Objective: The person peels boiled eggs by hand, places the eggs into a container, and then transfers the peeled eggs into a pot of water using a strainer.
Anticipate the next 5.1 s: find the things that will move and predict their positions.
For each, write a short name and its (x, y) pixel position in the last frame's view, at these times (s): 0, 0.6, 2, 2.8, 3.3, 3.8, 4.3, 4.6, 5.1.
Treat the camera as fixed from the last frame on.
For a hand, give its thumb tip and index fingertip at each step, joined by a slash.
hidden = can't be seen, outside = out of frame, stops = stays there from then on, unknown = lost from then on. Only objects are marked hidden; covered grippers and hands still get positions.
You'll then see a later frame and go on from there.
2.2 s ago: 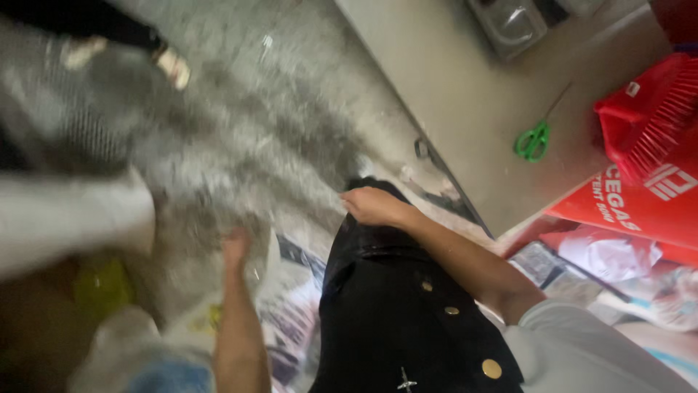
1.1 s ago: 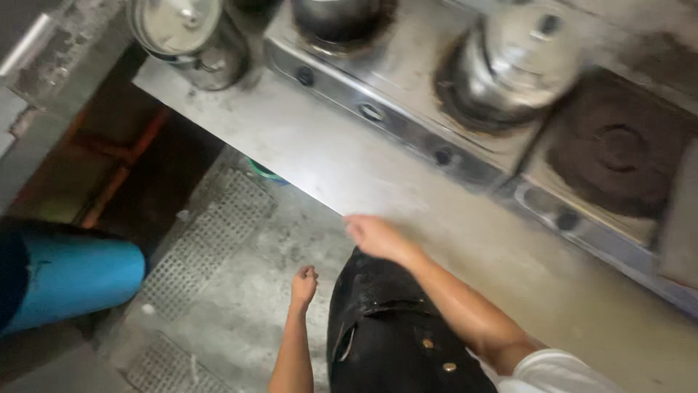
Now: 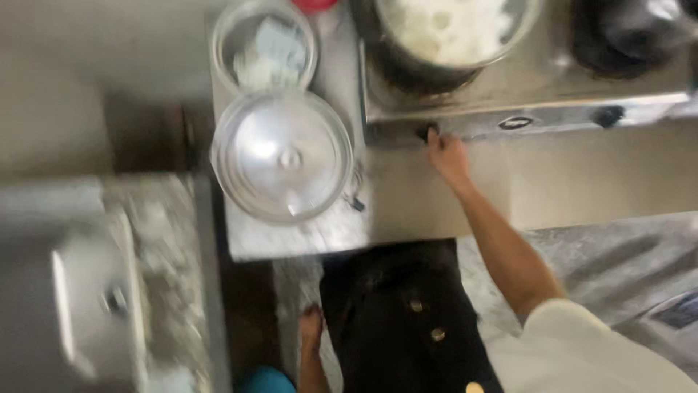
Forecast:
steel pot lid: (286, 157) (286, 157) (501, 195) (489, 200) stops
wire strainer with black-tipped handle: (352, 200) (352, 200) (315, 178) (345, 174) (505, 63) (462, 102) (462, 102) hidden hidden
black stove knob: (428, 133) (422, 163) stops
large clump of eggshells: hidden hidden (290, 192) (290, 192) (290, 192) (314, 199) (249, 192) (247, 229) (315, 215)
left hand: (306, 303)/(309, 298) (301, 276)/(307, 266) (307, 173)/(297, 159) (359, 181)/(361, 168) (314, 183)/(314, 173) (313, 149)/(310, 147) (357, 175)/(354, 168) (356, 178)/(352, 169) (306, 184)/(306, 189)
right hand: (429, 147)/(432, 160) (376, 152)/(387, 147) (491, 243)/(487, 238) (368, 216)/(377, 174) (514, 104)/(531, 84) (306, 147)/(306, 143) (337, 173)/(342, 166) (335, 179)/(341, 170) (309, 181)/(315, 181)

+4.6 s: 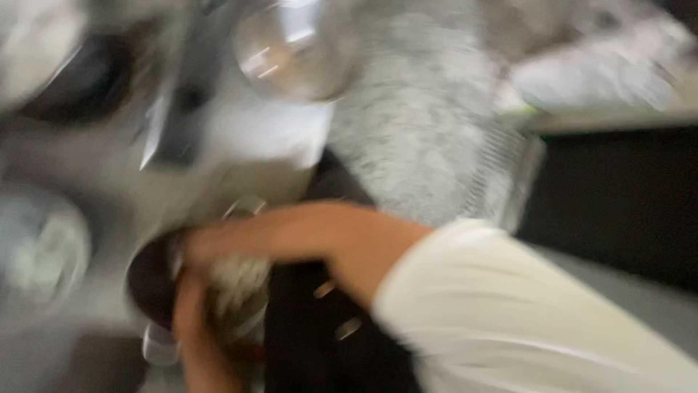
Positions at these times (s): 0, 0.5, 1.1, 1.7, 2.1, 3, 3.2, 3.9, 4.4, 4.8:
large clump of eggshells: (234, 284) (247, 213) (193, 212) (154, 214) (88, 226) (74, 200) (59, 214) (190, 86) (676, 34) outside
left hand: (249, 142)/(239, 141) (226, 199)/(236, 199) (190, 197)/(196, 194) (180, 205)/(182, 198) (147, 207)/(144, 195) (153, 210)/(141, 189) (170, 209)/(161, 192) (195, 170)/(187, 153) (447, 72)/(440, 61) (641, 89)/(631, 83)
right hand: (231, 168)/(227, 156) (217, 198)/(224, 189) (195, 183)/(197, 166) (186, 189)/(178, 165) (151, 186)/(128, 152) (155, 187)/(122, 149) (172, 189)/(144, 155) (210, 150)/(197, 105) (477, 73)/(505, 41) (635, 98)/(669, 90)

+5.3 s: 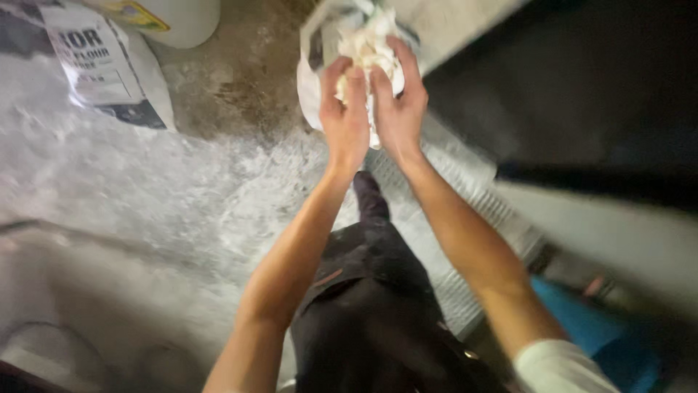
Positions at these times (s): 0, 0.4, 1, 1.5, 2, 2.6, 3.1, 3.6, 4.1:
large clump of eggshells: (368, 57) (374, 35) (358, 27) (358, 27) (358, 27) (358, 27) (358, 27) (358, 27) hidden
left hand: (354, 72)/(346, 58) (362, 79)/(356, 79) (325, 164)/(325, 164) (310, 241)/(316, 240) (348, 276)/(354, 272) (323, 266)/(331, 263) (348, 255)/(350, 251) (353, 262)/(356, 258) (360, 236)/(366, 235)
right hand: (378, 70)/(390, 42) (377, 105)/(382, 83) (385, 90)/(387, 78) (312, 157)/(307, 152) (333, 172)/(331, 170) (346, 102)/(346, 101) (315, 73)/(302, 54) (331, 74)/(319, 67) (277, 141)/(269, 137)

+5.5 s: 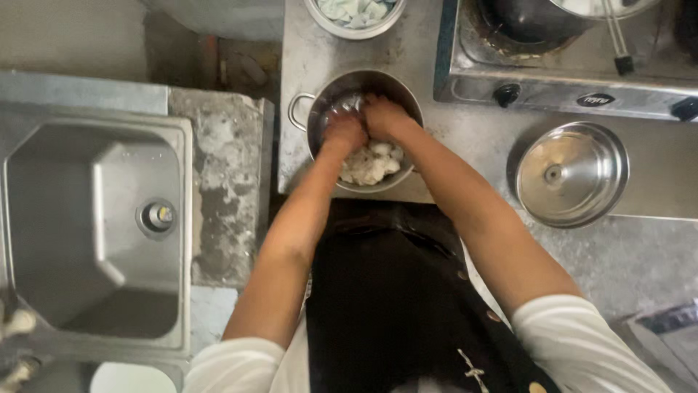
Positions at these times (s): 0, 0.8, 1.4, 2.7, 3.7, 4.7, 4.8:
medium clump of eggshells: (369, 162) (362, 154) (375, 80) (434, 146) outside outside outside
left hand: (361, 131)/(352, 114) (365, 124)/(364, 134) (372, 75)/(366, 66) (424, 157)/(425, 130) outside outside outside
right hand: (370, 123)/(365, 113) (365, 116)/(361, 127) (386, 74)/(376, 69) (448, 163)/(449, 142) outside outside outside

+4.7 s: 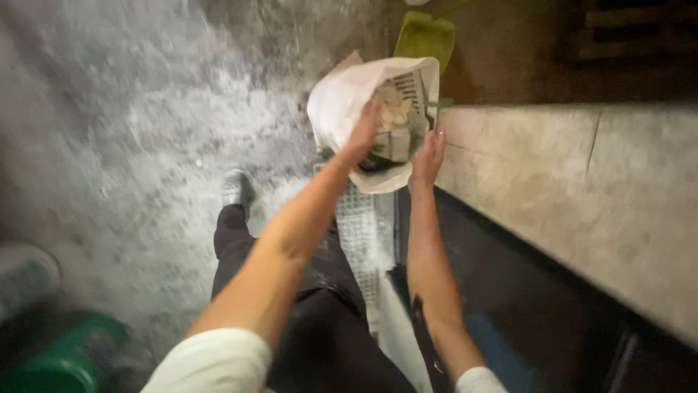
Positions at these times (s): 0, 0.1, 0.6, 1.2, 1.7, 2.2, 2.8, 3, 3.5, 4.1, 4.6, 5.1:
left hand: (381, 104)/(375, 95) (360, 115)/(371, 113) (354, 125)/(362, 127) (301, 203)/(315, 185) (192, 376)/(193, 359) outside outside outside outside outside outside outside
right hand: (432, 135)/(439, 130) (432, 143)/(429, 132) (426, 139)/(425, 127) (377, 124)/(377, 118) (188, 284)/(183, 276) outside outside outside outside outside outside outside

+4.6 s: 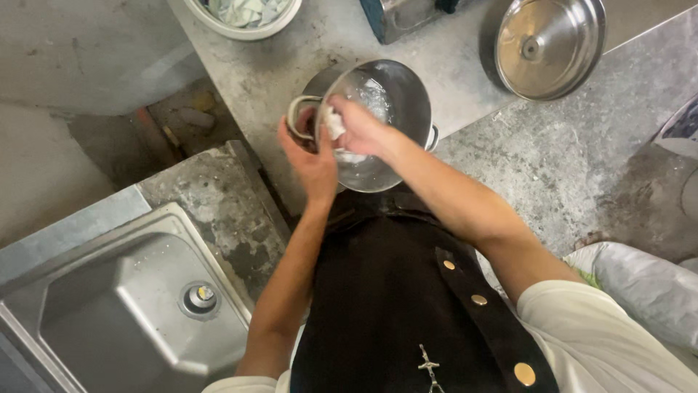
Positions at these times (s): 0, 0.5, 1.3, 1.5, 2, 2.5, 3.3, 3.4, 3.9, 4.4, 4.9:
two-handled steel pot: (371, 124) (347, 116) (345, 118) (345, 118) (345, 118) (345, 118) (345, 118) (345, 118) (345, 118) (345, 118) (369, 254)
small clump of eggshell bits: (335, 123) (360, 109) (445, 160) (494, 192) (563, 329) outside hidden hidden hidden hidden hidden
left hand: (325, 129)/(286, 114) (291, 120)/(259, 113) (399, 140)/(419, 137) (467, 174)/(483, 177) (550, 308)/(555, 320) outside outside (604, 368)/(601, 361) (482, 298)/(483, 296) (440, 282)/(441, 275) (325, 257)/(303, 258)
right hand: (328, 102)/(317, 111) (359, 84)/(349, 96) (454, 136)/(438, 144) (508, 173)/(494, 174) (575, 330)/(570, 322) outside outside (607, 368)/(597, 368) (530, 268)/(523, 260) (571, 213)/(566, 200) (539, 76)/(531, 55)

